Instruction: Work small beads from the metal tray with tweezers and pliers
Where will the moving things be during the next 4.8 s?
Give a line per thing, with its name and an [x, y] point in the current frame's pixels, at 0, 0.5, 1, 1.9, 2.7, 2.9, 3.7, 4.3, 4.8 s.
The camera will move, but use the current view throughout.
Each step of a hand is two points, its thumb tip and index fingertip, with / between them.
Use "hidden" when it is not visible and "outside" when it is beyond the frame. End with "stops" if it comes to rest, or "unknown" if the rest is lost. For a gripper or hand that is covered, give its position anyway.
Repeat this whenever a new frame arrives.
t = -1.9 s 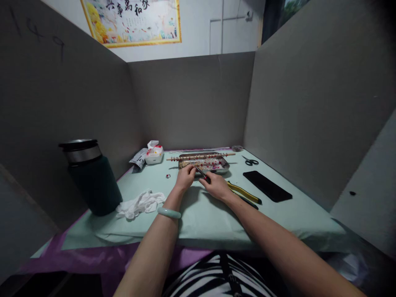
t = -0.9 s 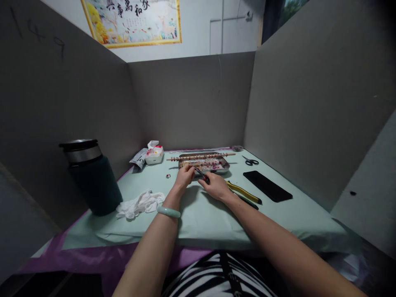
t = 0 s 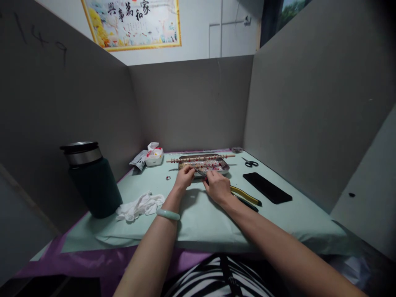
right hand: [205, 180]/[207, 177] [208, 180]/[207, 179] [204, 182]/[205, 180] [199, 181]/[200, 182] [201, 181]/[202, 182] [202, 181]/[202, 181] [200, 181]/[203, 184] [201, 181]/[203, 181] [203, 181]/[206, 179]

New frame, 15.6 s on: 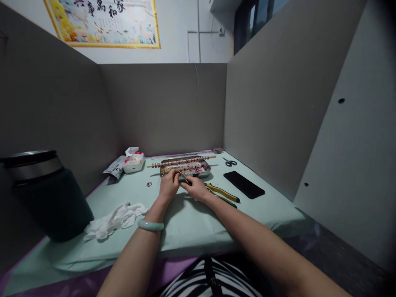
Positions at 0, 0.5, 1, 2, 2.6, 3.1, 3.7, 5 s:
small black-handled pliers: [186, 180] [187, 180] [180, 191] [185, 194] stops
left hand: [178, 174]/[180, 176] [179, 174]/[180, 179] [171, 169]/[174, 171] [178, 173]/[175, 175] [178, 174]/[176, 176] [179, 175]/[177, 176] [179, 175]/[177, 177] [187, 176]/[187, 180]
right hand: [182, 184]/[184, 187] [184, 184]/[186, 185] [179, 197]/[185, 191] [234, 187]/[243, 178] [235, 186]/[241, 172] [233, 186]/[242, 173] [234, 185]/[242, 171] [184, 173]/[185, 176]

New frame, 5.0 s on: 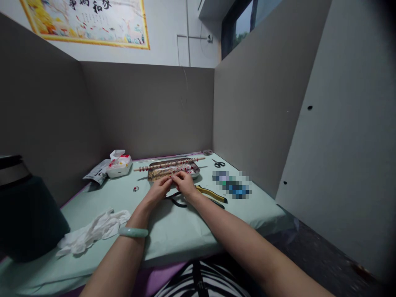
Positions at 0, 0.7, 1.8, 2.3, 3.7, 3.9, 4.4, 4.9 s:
small black-handled pliers: [174, 199] [168, 197] [188, 174] [172, 180] stops
left hand: [176, 179]/[176, 183] [159, 173]/[159, 176] [166, 177]/[165, 180] [166, 176]/[164, 179] [166, 176]/[165, 179] [167, 176]/[165, 180] [166, 177]/[166, 181] [167, 179]/[165, 183]
right hand: [172, 176]/[174, 179] [164, 201]/[171, 194] [189, 168]/[186, 165] [171, 183]/[167, 179] [173, 184]/[171, 182] [173, 184]/[171, 182] [173, 185]/[171, 183] [171, 185]/[171, 186]

